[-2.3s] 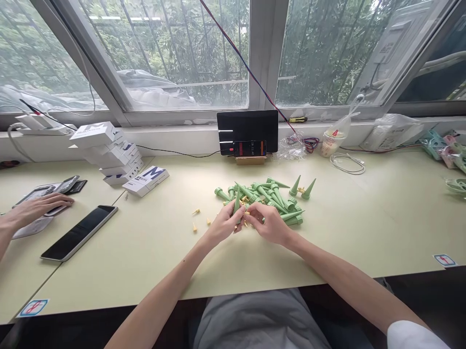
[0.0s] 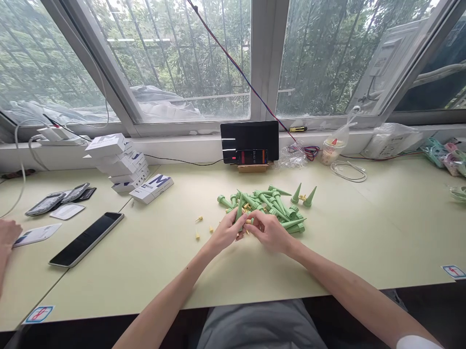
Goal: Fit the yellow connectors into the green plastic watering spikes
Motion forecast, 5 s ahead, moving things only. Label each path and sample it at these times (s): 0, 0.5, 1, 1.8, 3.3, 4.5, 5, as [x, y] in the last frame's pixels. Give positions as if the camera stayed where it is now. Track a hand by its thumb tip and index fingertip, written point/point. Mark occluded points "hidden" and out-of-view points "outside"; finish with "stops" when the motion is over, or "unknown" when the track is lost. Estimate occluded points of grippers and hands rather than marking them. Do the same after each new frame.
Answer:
green plastic watering spike: [240, 212] [241, 212] [240, 213] [240, 211] [241, 211] [240, 211] [248, 221]
left hand: [250, 215]/[244, 222] [251, 216]/[246, 224] [250, 215]/[245, 222] [247, 211]/[246, 222] [248, 213]/[246, 221] [246, 211]/[245, 220] [254, 226]/[247, 231]
right hand: [247, 225]/[246, 226] [250, 223]/[251, 233] [249, 223]/[249, 228] [248, 223]/[248, 226] [249, 223]/[254, 231] [247, 223]/[251, 232] [255, 216]/[253, 213]

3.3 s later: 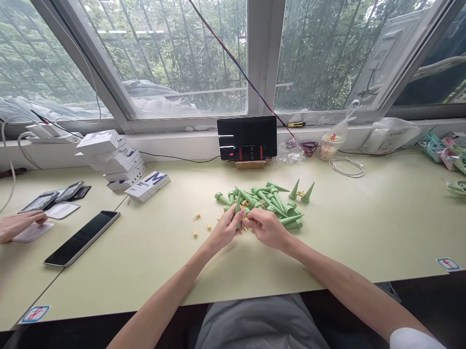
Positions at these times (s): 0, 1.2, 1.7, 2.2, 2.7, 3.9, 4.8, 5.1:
green plastic watering spike: [238, 208] [237, 208] [245, 218] [245, 223] [253, 223] [319, 197] [317, 193] [317, 193]
small yellow connector: [245, 220] [244, 219] hidden hidden hidden hidden [322, 197] [322, 197]
left hand: [246, 210]/[244, 218] [243, 208]/[242, 218] [252, 223]/[245, 228] [251, 223]/[250, 228] [248, 227]/[251, 229] [253, 229]/[255, 235] [255, 228]/[251, 239] [254, 227]/[245, 239]
right hand: [246, 220]/[251, 228] [245, 220]/[248, 229] [252, 213]/[251, 210] [253, 217]/[251, 222] [267, 227]/[260, 228] [322, 184]/[324, 191] [270, 199]/[270, 201] [257, 207]/[256, 209]

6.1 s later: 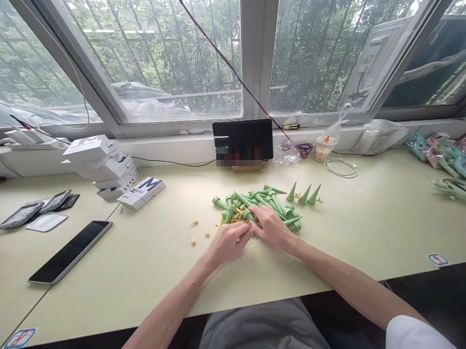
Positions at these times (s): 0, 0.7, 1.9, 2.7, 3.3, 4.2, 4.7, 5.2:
green plastic watering spike: [251, 217] [247, 213] [249, 221] [232, 203] stops
left hand: [250, 231]/[245, 242] [237, 208]/[240, 207] [246, 215]/[244, 230] [229, 206]/[231, 206] [228, 205]/[232, 209] stops
right hand: [252, 221]/[247, 211] [255, 218]/[252, 208] [264, 210]/[263, 220] [249, 228]/[247, 233] [249, 232]/[239, 231] [248, 234]/[241, 233] [250, 234]/[242, 232] [250, 230]/[244, 230]

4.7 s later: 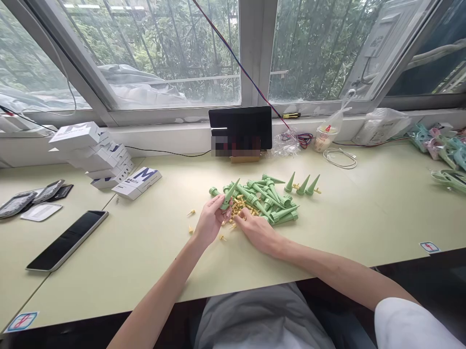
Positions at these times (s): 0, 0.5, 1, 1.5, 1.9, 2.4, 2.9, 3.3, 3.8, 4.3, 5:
green plastic watering spike: [230, 195] [228, 194] [228, 194] [228, 194] [232, 196] [235, 196] [237, 197] [239, 197] [239, 198] [241, 199] [242, 200]
left hand: [228, 197]/[231, 201] [228, 196]/[230, 200] [227, 196]/[229, 200] [228, 195]/[233, 201] [231, 199]/[235, 203] [235, 201]/[242, 204] [239, 204]/[245, 207] [240, 206]/[245, 208] [241, 206]/[246, 207] [246, 212]/[248, 206] [245, 213]/[247, 205]
right hand: [247, 224]/[239, 222] [247, 220]/[241, 220] [249, 219]/[242, 219] [250, 213]/[241, 209] [250, 210]/[246, 213] [254, 208]/[245, 206] [251, 210]/[244, 210] [251, 212]/[244, 210] [250, 211]/[246, 212] [250, 210]/[249, 212] [248, 208]/[252, 214]

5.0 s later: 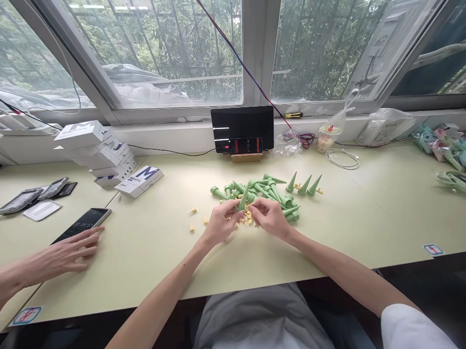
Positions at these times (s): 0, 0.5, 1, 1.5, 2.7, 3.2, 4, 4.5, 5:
right hand: [249, 208]/[253, 214] [250, 204]/[254, 212] [249, 208]/[254, 214] [250, 209]/[253, 216] [250, 208]/[249, 211] [249, 209]/[249, 210] [253, 206]/[260, 219] [251, 208]/[247, 200] [253, 207]/[257, 219]

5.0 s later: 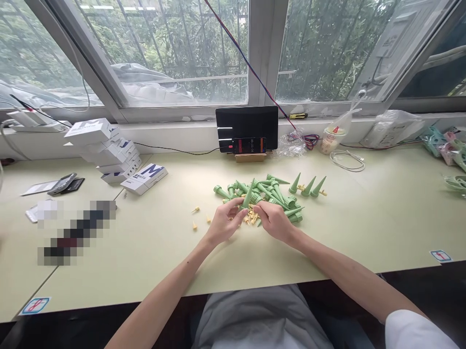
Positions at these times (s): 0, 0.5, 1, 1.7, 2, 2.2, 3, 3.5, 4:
right hand: [255, 207]/[260, 219] [251, 212]/[248, 207] [254, 210]/[254, 213] [254, 208]/[249, 201] [252, 211]/[248, 206] [253, 210]/[252, 211] [253, 208]/[253, 210] [252, 213]/[251, 214] [255, 211]/[251, 214]

